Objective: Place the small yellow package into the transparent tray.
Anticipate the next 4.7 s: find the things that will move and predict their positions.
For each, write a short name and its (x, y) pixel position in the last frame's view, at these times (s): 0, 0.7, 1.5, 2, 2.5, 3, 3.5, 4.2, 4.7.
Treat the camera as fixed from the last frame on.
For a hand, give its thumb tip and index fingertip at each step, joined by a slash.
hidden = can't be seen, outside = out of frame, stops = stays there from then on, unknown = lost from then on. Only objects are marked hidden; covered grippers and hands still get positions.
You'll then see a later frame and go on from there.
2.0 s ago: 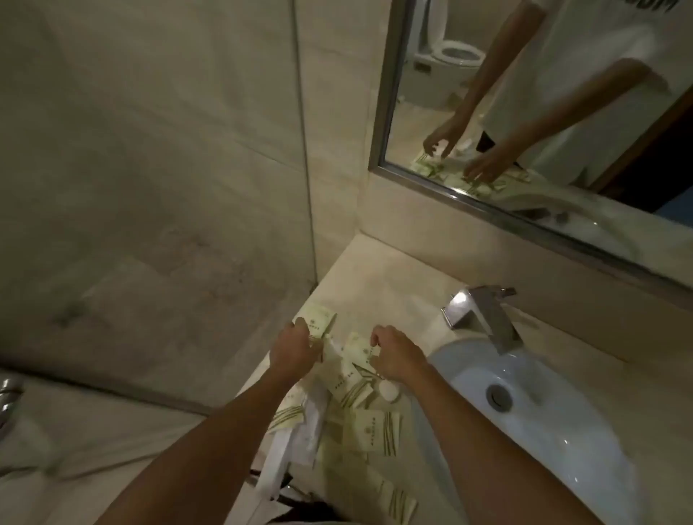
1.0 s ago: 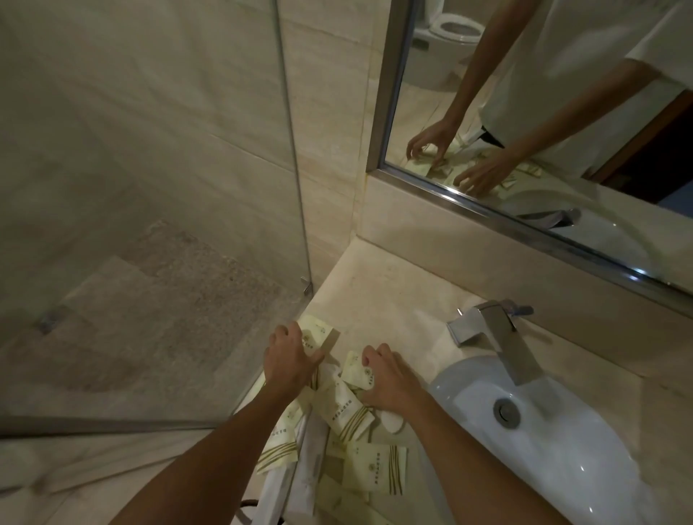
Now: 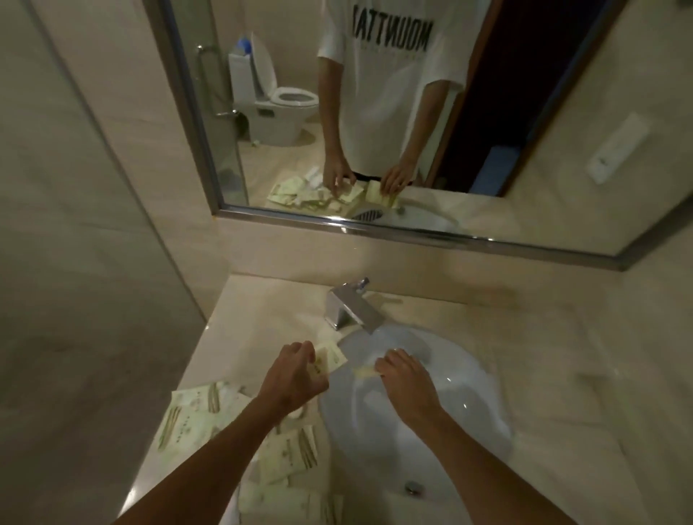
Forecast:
small yellow packet: (329, 358) (472, 374) (497, 369) (506, 371) (535, 388) (529, 384) (522, 377) (521, 371) (521, 371)
small yellow packet: (366, 372) (523, 393) (513, 374) (512, 369) (516, 364) (516, 364) hidden hidden hidden
left hand: (330, 378)/(314, 360) (467, 396)/(457, 372) (497, 386)/(485, 365) (506, 389)/(494, 367) (529, 407)/(525, 380) (511, 403)/(514, 388) (497, 395)/(502, 387) (529, 381)/(506, 374) (421, 379)/(418, 372)
right hand: (390, 395)/(379, 380) (549, 418)/(548, 407) (532, 416)/(529, 403) (522, 417)/(514, 396) (587, 403)/(583, 410) (582, 403)/(578, 411) (578, 404)/(577, 412) (568, 392)/(566, 399) (523, 379)/(521, 382)

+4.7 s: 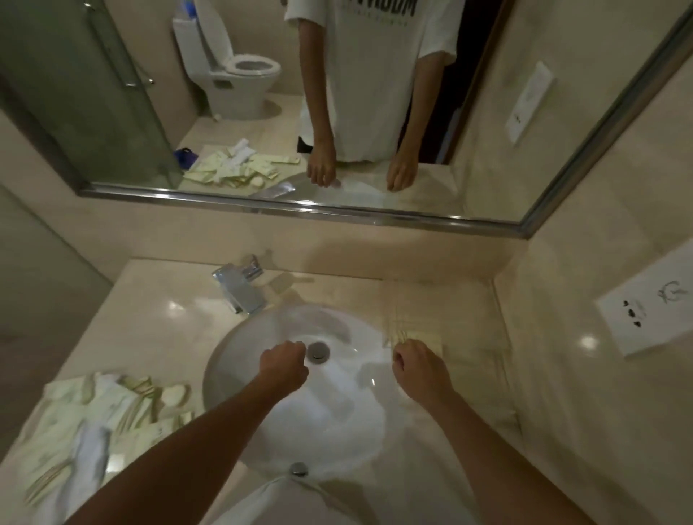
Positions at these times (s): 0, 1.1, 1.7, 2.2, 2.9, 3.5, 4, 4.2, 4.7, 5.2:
small yellow packet: (154, 438) (154, 438) (150, 449) (155, 433) (296, 394) (414, 374) (410, 359) (411, 359) (413, 343) (421, 341)
small yellow packet: (118, 409) (118, 409) (123, 416) (120, 419) (229, 387) (335, 367) (349, 351) (352, 354) (346, 355) (404, 361)
left hand: (298, 361)/(298, 355) (82, 454)/(94, 421) (100, 435)/(124, 400) (93, 449)/(105, 405) (211, 424)/(224, 378) (321, 391)/(328, 356) (335, 378)/(341, 344) (337, 379)/(343, 347) (334, 380)/(338, 346) (394, 382)/(398, 348)
right hand: (400, 357)/(399, 360) (157, 464)/(153, 421) (158, 468)/(150, 430) (174, 472)/(167, 428) (311, 431)/(311, 393) (422, 422)/(424, 377) (420, 401)/(416, 365) (421, 399)/(416, 368) (426, 377)/(415, 361) (447, 373)/(445, 360)

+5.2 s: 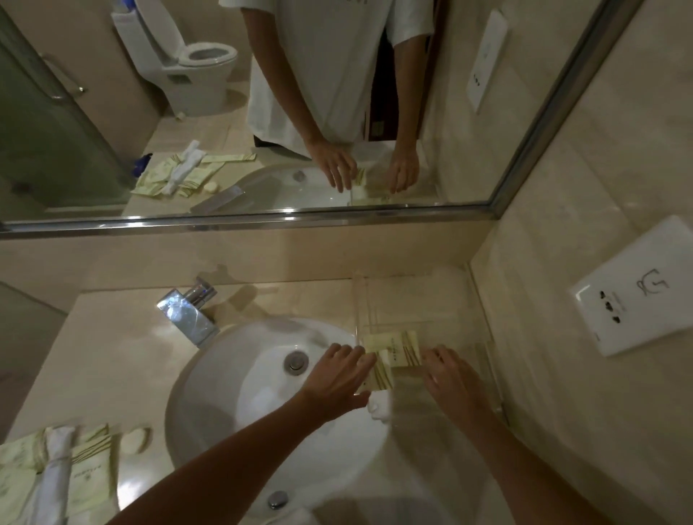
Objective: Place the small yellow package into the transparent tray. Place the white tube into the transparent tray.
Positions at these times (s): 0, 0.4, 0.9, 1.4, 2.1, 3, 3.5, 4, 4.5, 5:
small yellow packet: (376, 372) (412, 359) (406, 357) (401, 347) (391, 348) stops
small yellow packet: (91, 471) (91, 471) (91, 471) (91, 471) (91, 471) (91, 471) (91, 471) (91, 471) (86, 465) (97, 443)
small yellow packet: (3, 484) (3, 484) (3, 484) (3, 484) (3, 484) (3, 484) (3, 484) (3, 484) (22, 476) (44, 452)
left hand: (367, 398)/(369, 359) (395, 389)/(396, 359) (392, 384)/(394, 370) (378, 373)/(391, 357) (359, 367)/(363, 359) (116, 451)/(124, 431) outside/(11, 507) outside/(11, 463) (9, 510)/(22, 453) (22, 489)/(28, 436)
right hand: (427, 376)/(424, 362) (453, 379)/(452, 366) (451, 382)/(450, 369) (448, 377)/(445, 374) (418, 372)/(415, 364) (209, 421)/(215, 416) (107, 473)/(110, 464) (62, 494)/(87, 441) (76, 476)/(81, 427) (80, 443)/(87, 413)

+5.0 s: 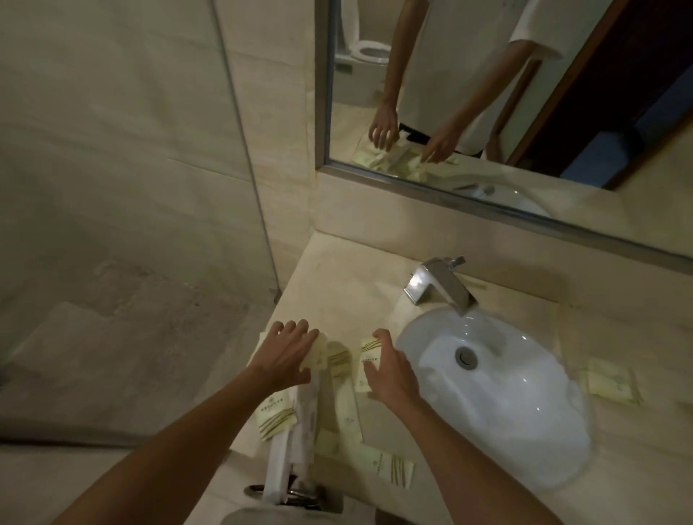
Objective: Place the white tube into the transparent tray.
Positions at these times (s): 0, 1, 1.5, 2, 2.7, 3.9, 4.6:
small yellow packet: (369, 363) (614, 425) (679, 436) (667, 412) (679, 405) hidden hidden
small yellow packet: (314, 353) (527, 385) (587, 395) (599, 394) (651, 414) (652, 390) (665, 403)
left hand: (310, 376)/(313, 336) (528, 421)/(544, 376) (598, 418)/(611, 381) (619, 409)/(621, 376) (660, 435)/(659, 400) (662, 416)/(670, 414) (633, 378)/(618, 374)
right hand: (368, 358)/(374, 336) (628, 421)/(635, 403) outside outside outside outside outside

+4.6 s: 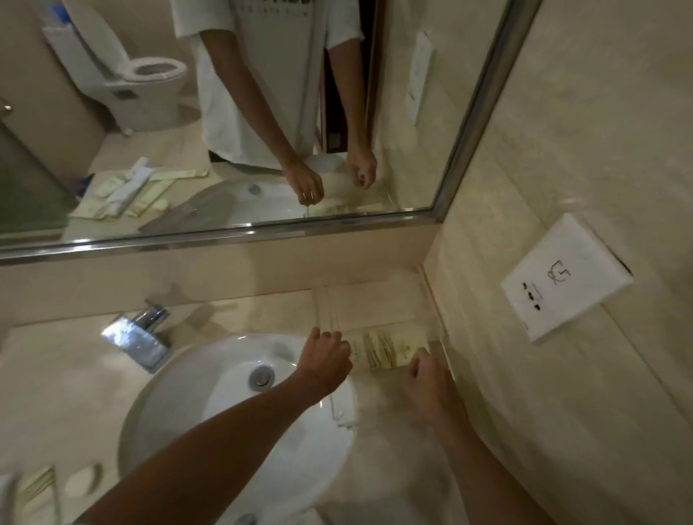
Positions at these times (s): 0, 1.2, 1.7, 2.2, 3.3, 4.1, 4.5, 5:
small yellow packet: outside outside outside outside outside (172, 425) (316, 434) (407, 388)
small yellow packet: outside outside outside outside outside (110, 425) (239, 419) (299, 391)
left hand: (344, 352)/(337, 352) outside outside outside outside (79, 447)/(84, 428) (211, 434)/(219, 414) (283, 398)/(286, 385)
right hand: (414, 369)/(413, 372) (93, 522)/(102, 523) outside outside outside (158, 423)/(180, 431) (312, 430)/(329, 426) (404, 395)/(411, 389)

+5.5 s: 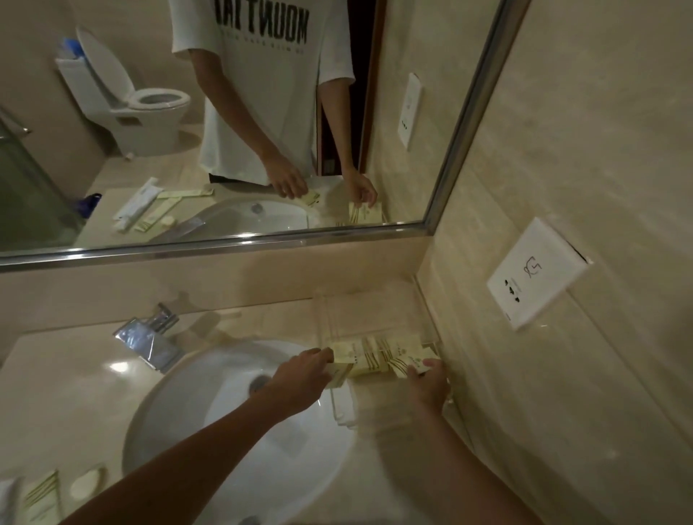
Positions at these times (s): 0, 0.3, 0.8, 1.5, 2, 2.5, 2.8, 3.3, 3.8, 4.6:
small yellow packet: (414, 362) (406, 353) (402, 348) hidden hidden hidden hidden hidden hidden hidden
small yellow packet: (338, 373) (349, 368) (361, 369) (407, 362) (416, 358) (411, 351) (412, 349) (418, 352) (416, 346) (411, 342)
left hand: (327, 368)/(331, 360) (341, 361)/(346, 350) (349, 371)/(355, 363) (395, 377)/(402, 371) (417, 382)/(414, 367) (419, 375)/(410, 364) (406, 359)/(396, 362) (401, 375)/(401, 353) (400, 366)/(395, 360) (399, 353)/(391, 356)
right hand: (410, 369)/(422, 364) (399, 364)/(411, 359) (400, 365)/(408, 357) (437, 384)/(433, 386) (438, 385)/(432, 381) (437, 383)/(435, 384) (437, 382)/(435, 384) (433, 380)/(432, 381) (430, 380)/(429, 381) (425, 375)/(423, 376)

